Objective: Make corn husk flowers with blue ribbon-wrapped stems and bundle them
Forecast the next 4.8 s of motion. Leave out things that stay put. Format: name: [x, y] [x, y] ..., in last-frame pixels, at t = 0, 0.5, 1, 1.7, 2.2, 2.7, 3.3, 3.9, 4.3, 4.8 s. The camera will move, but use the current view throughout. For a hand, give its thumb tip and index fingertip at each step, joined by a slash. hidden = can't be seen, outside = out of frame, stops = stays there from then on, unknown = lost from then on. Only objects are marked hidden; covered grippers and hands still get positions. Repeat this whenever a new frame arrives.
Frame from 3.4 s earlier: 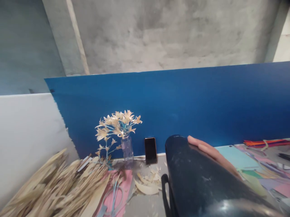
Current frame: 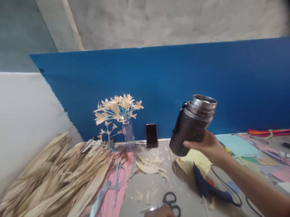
dark metal thermos: [193, 125] [183, 129] stops
right hand: [184, 142]/[185, 131] [178, 136]/[182, 130] [184, 142]/[186, 139] [164, 202]/[161, 208] [168, 200]/outside unknown

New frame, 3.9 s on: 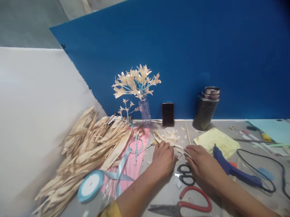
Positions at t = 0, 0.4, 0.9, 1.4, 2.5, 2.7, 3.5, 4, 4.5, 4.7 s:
corn husk flower with blue stem: hidden hidden hidden [138, 138] [174, 156] [174, 159] [165, 150] [158, 145] [165, 148] [166, 152]
corn husk flower with blue stem: hidden hidden hidden [140, 137] [183, 172] [181, 172] [183, 168] [185, 144] [178, 154] [173, 164]
corn husk flower with blue stem: hidden hidden hidden [139, 139] [177, 158] [179, 160] [173, 153] [168, 156] hidden hidden
left hand: [177, 155]/[175, 154] [174, 154]/[175, 156] [142, 141]/[143, 143] [136, 146]/[137, 147] [177, 164]/[176, 172] [177, 166]/[176, 173] [169, 161]/[169, 162] [162, 151]/[163, 153] [165, 157]/[168, 160] [168, 159]/[168, 168]
right hand: [188, 156]/[183, 153] [177, 155]/[175, 153] [181, 154]/[178, 152] [182, 156]/[179, 156] [174, 165]/[180, 170] [180, 166]/[183, 176] [177, 170]/[176, 175] [183, 151]/[185, 153] [180, 162]/[181, 165] [180, 165]/[180, 169]

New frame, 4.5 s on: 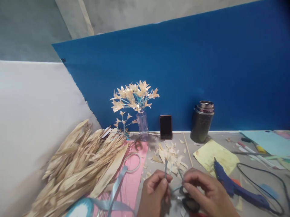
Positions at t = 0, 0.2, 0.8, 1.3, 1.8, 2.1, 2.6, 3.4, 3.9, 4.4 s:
corn husk flower with blue stem: [166, 167] [168, 172] [174, 176] [174, 180] [173, 183] [176, 181] [174, 181] [171, 184] [172, 183] [168, 182]
corn husk flower with blue stem: [180, 174] [177, 187] [181, 180] [185, 185] [184, 189] [186, 185] [186, 188] [183, 187] [182, 182] [173, 178]
left hand: [167, 178]/[170, 181] [170, 181]/[171, 192] [180, 194]/[178, 195] [185, 198]/[182, 202] [181, 200]/[180, 193] [185, 199]/[180, 200] [179, 194]/[177, 195] [180, 198]/[174, 199] [180, 197]/[174, 194] [174, 188]/[171, 188]
right hand: [184, 184]/[185, 187] [185, 188]/[185, 193] [182, 189]/[184, 194] [182, 191]/[188, 203] [183, 198]/[188, 210] [184, 193]/[188, 203] [182, 195]/[185, 204] [181, 205]/[181, 209] [182, 204]/[187, 205] [178, 201]/[178, 207]

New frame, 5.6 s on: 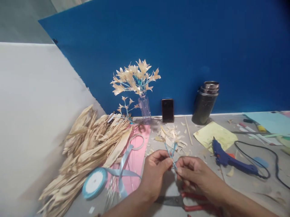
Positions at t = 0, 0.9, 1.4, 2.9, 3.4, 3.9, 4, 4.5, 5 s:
corn husk flower with blue stem: [169, 153] [169, 152] [168, 152] [184, 157] [191, 170] [194, 178] [195, 180] [188, 164] [191, 166]
corn husk flower with blue stem: [174, 151] [177, 154] [177, 157] [193, 158] [193, 166] [195, 173] [196, 174] [198, 158] [195, 160]
left hand: [173, 160]/[171, 159] [177, 162]/[172, 163] [176, 162]/[172, 164] [182, 165]/[176, 167] [187, 189]/[207, 203] [187, 204]/outside [191, 207]/outside [185, 170]/[188, 184] [189, 187]/[191, 198]
right hand: [175, 168]/[179, 173] [173, 166]/[178, 173] [176, 165]/[179, 167] [181, 164]/[186, 172] [192, 179]/[191, 180] [198, 192]/[196, 195] [198, 194]/[197, 196] [184, 167]/[187, 172] [188, 172]/[189, 177]

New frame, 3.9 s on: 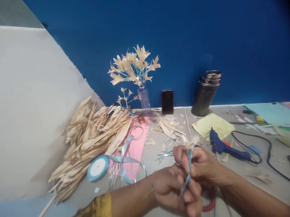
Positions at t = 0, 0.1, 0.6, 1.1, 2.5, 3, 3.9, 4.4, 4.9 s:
corn husk flower with blue stem: [189, 162] [191, 163] [185, 150] [187, 152] [180, 143] [178, 139] [157, 134] [146, 130] [148, 133]
corn husk flower with blue stem: [191, 158] [192, 158] [194, 145] [191, 147] [190, 142] [185, 138] [159, 136] [150, 129] [150, 135]
corn husk flower with blue stem: [165, 151] [165, 151] [165, 151] [165, 151] [165, 151] [165, 151] [165, 151] [165, 151] [159, 139]
left hand: [182, 183]/[191, 201] [185, 185]/[191, 199] [182, 155]/[184, 168] [184, 170]/[185, 179] [181, 155]/[186, 160] [180, 146]/[178, 152] [162, 138]/[164, 143] [151, 136]/[152, 140] [153, 140]/[154, 142]
right hand: [192, 173]/[191, 176] [192, 175]/[191, 177] [181, 153]/[183, 158] [184, 157]/[185, 162] [182, 142]/[182, 148] [178, 141]/[178, 144] [188, 130]/[187, 137] [176, 138]/[179, 145] [171, 139]/[174, 143]

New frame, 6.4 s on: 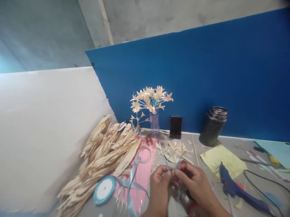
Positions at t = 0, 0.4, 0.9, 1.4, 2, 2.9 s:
corn husk flower with blue stem: [164, 159] [167, 162] [167, 163] [167, 165] [169, 169] [171, 171]
corn husk flower with blue stem: [171, 156] [173, 158] [175, 159] [175, 161] [177, 165] [176, 167]
corn husk flower with blue stem: [179, 162] [188, 165] [183, 169] [185, 170] [183, 168] [179, 164]
left hand: [173, 170]/[173, 173] [175, 173]/[172, 171] [176, 174]/[168, 170] [175, 175]/[170, 170] [174, 179]/[175, 183] [176, 181]/[178, 190]
right hand: [176, 170]/[177, 177] [182, 166]/[182, 168] [176, 171]/[173, 172] [174, 172]/[172, 176] [175, 173]/[173, 178] [176, 170]/[177, 177]

